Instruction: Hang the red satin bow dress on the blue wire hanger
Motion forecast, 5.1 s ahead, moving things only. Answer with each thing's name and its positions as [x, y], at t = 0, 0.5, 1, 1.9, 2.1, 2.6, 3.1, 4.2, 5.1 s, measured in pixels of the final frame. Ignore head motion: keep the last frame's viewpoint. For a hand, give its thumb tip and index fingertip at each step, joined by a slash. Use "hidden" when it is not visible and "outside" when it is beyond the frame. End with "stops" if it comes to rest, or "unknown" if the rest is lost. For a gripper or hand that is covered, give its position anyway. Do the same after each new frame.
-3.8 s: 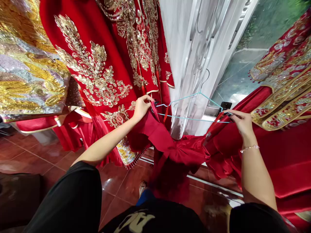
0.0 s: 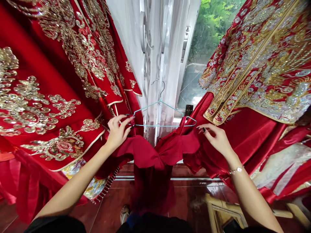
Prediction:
red satin bow dress: [156, 159] [150, 159] [150, 157] [158, 155] [157, 154] [158, 151] [160, 152] [153, 156] [154, 158]
left hand: [130, 126]/[133, 118] [119, 136]/[117, 141] [114, 129]/[116, 133] [143, 111]/[147, 103] [170, 131]/[175, 129] [178, 121]/[175, 118] unknown
right hand: [204, 131]/[198, 128] [187, 118]/[182, 112] unknown

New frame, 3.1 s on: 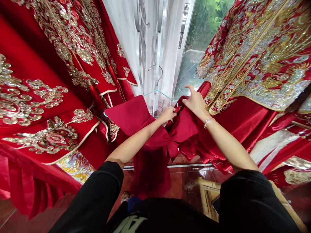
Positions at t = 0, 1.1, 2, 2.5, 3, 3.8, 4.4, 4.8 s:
red satin bow dress: [158, 142] [151, 146] [152, 148] [151, 146] [151, 146] [149, 145] [152, 148] [153, 163]
right hand: [186, 100]/[185, 89] [175, 113]/[175, 98] [179, 116]/[176, 103] [181, 114]/[179, 104] [178, 115]/[178, 103] [184, 107]/[182, 106] [196, 116]/[198, 117] [181, 130]/[180, 131]

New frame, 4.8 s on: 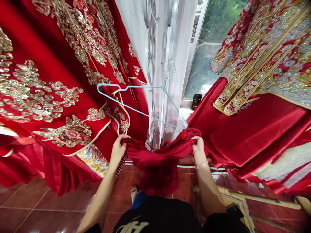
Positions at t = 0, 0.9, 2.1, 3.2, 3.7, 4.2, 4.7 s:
red satin bow dress: [159, 162] [164, 175] [166, 178] [155, 181] [166, 163] [163, 152] [157, 157]
blue wire hanger: [155, 102] [155, 102] [155, 102] [155, 102] [155, 102] [161, 101] [162, 100]
left hand: [124, 144]/[130, 137] [133, 169]/[134, 169] [154, 162]/[147, 161] [150, 161]/[141, 163] [118, 162]/[115, 149] [113, 162]/[106, 152] [110, 138]/[101, 131]
right hand: [190, 130]/[190, 131] [189, 154]/[191, 152] [184, 158]/[188, 157] [172, 168]/[164, 162] [210, 124]/[212, 114] [191, 109]/[191, 105] [192, 113]/[187, 112]

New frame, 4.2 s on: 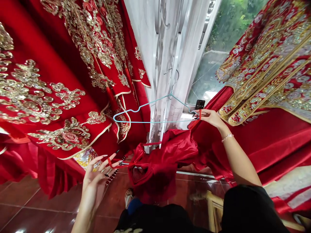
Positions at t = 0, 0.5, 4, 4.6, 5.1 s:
red satin bow dress: [163, 161] [156, 167] [153, 162] [155, 158] [153, 161]
left hand: [109, 169]/[103, 157] [108, 144]/[100, 135] [118, 109]/[120, 109] [122, 102]/[120, 102] [132, 116]/[142, 105]
right hand: [195, 117]/[194, 111] [196, 122]/[191, 119] unknown

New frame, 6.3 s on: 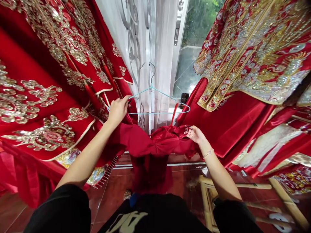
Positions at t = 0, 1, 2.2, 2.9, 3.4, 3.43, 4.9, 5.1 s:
red satin bow dress: [151, 146] [152, 145] [149, 145] [142, 142] [147, 144] [147, 142] [141, 141] [141, 140]
blue wire hanger: [151, 101] [150, 101] [148, 100] [147, 101] [148, 100] [149, 100] [142, 98] [142, 99]
left hand: [128, 104]/[131, 98] [128, 104]/[132, 98] [121, 108]/[124, 97] [107, 115]/[97, 117] [128, 103]/[135, 90] [127, 103]/[133, 89] [120, 108]/[121, 97] [119, 108]/[122, 97]
right hand: [188, 127]/[188, 127] [197, 92]/[197, 86] [171, 91]/[166, 83] [169, 97]/[159, 91] [167, 104]/[158, 94] [166, 105]/[158, 94] [176, 117]/[176, 109] [178, 117]/[175, 109]

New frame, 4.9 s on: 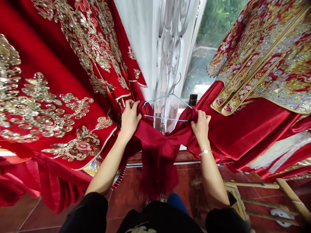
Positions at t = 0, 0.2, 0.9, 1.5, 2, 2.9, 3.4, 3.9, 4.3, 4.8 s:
red satin bow dress: [161, 146] [161, 145] [167, 144] [167, 149] [163, 173] [169, 173] [166, 176] [165, 176] [169, 169] [174, 154]
blue wire hanger: [170, 106] [171, 107] [175, 106] [171, 108] [171, 108] [171, 108] [171, 108] [171, 108] [171, 108] [164, 109]
left hand: [139, 113]/[140, 101] [138, 112]/[141, 101] [138, 105]/[142, 96] [118, 125]/[124, 119] [125, 171]/[128, 172] [175, 156]/[173, 152] [174, 158]/[167, 163] [171, 157]/[168, 165] [163, 162]/[167, 157] [144, 168]/[150, 157]
right hand: [195, 121]/[193, 112] [197, 121]/[194, 113] [200, 119]/[195, 112] [208, 130]/[212, 126] [191, 146]/[200, 130] [189, 152]/[194, 134] [184, 156]/[186, 138] [186, 158]/[180, 154] [188, 139]/[187, 132] [198, 111]/[196, 105]

